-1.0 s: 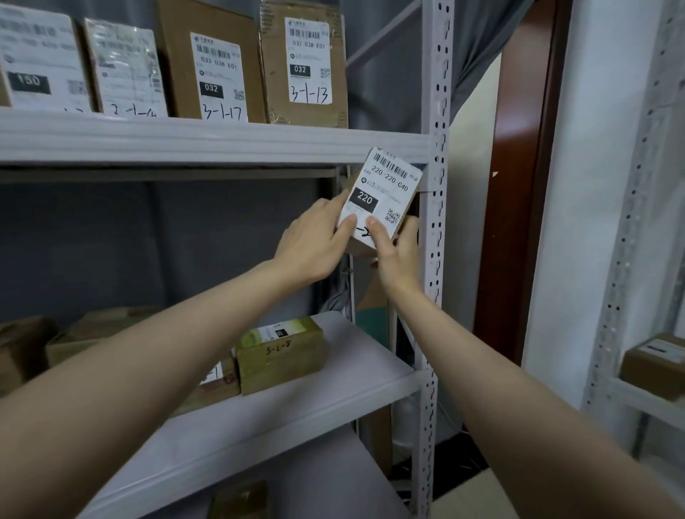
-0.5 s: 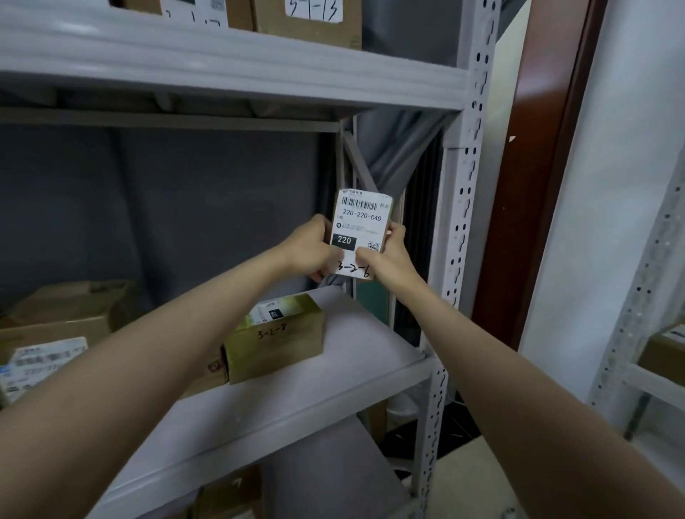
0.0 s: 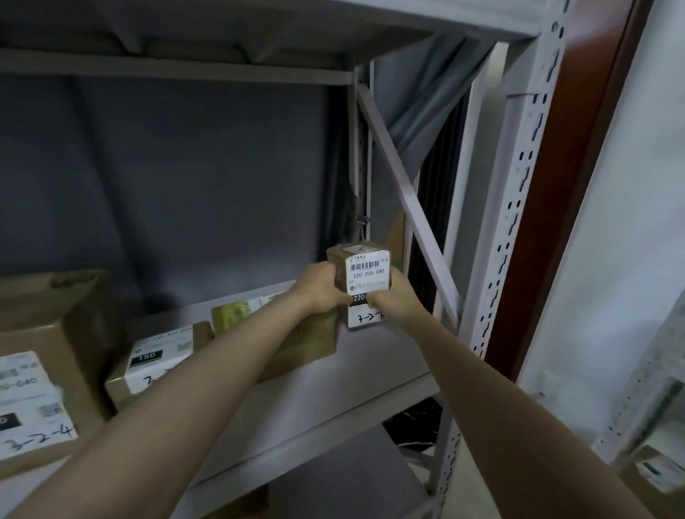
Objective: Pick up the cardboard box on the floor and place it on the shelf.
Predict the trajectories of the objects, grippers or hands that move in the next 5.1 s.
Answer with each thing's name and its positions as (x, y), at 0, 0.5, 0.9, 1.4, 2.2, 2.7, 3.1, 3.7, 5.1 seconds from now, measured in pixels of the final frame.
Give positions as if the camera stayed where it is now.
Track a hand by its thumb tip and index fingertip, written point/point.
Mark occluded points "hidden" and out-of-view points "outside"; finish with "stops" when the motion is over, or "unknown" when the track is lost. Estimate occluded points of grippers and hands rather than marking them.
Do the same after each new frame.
small cardboard box with white label marked 3-2-6: (362, 282) (350, 299) (353, 299) (350, 294) stops
left hand: (351, 300)/(342, 285) (350, 293)/(332, 265) (360, 297)/(339, 266) (315, 349)/(279, 311) outside unknown
right hand: (371, 304)/(366, 279) (364, 315)/(364, 285) (369, 313)/(386, 274) (325, 354)/(350, 296) outside outside unknown

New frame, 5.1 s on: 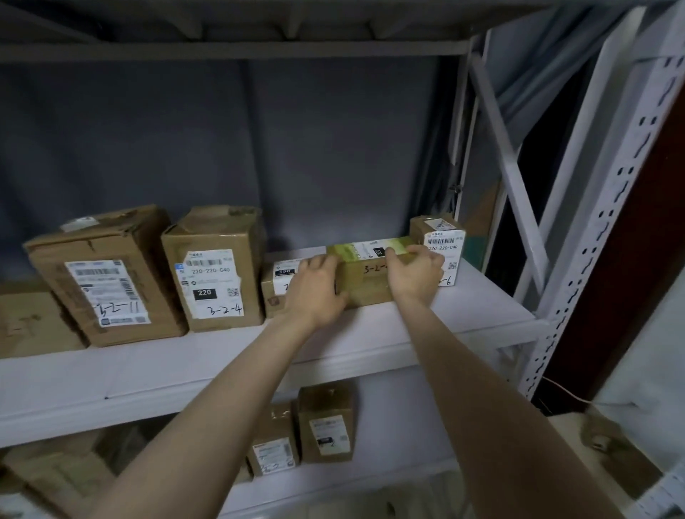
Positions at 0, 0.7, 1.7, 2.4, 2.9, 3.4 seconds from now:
left hand: (343, 289)/(336, 256) (277, 244)/(265, 212) (128, 252)/(80, 224) (189, 458)/(187, 446) (219, 499)/(221, 465) (226, 492)/(232, 459)
right hand: (390, 247)/(407, 247) (289, 249)/(309, 226) (203, 261)/(245, 231) (232, 431)/(236, 433) (275, 460)/(283, 412) (281, 458)/(297, 411)

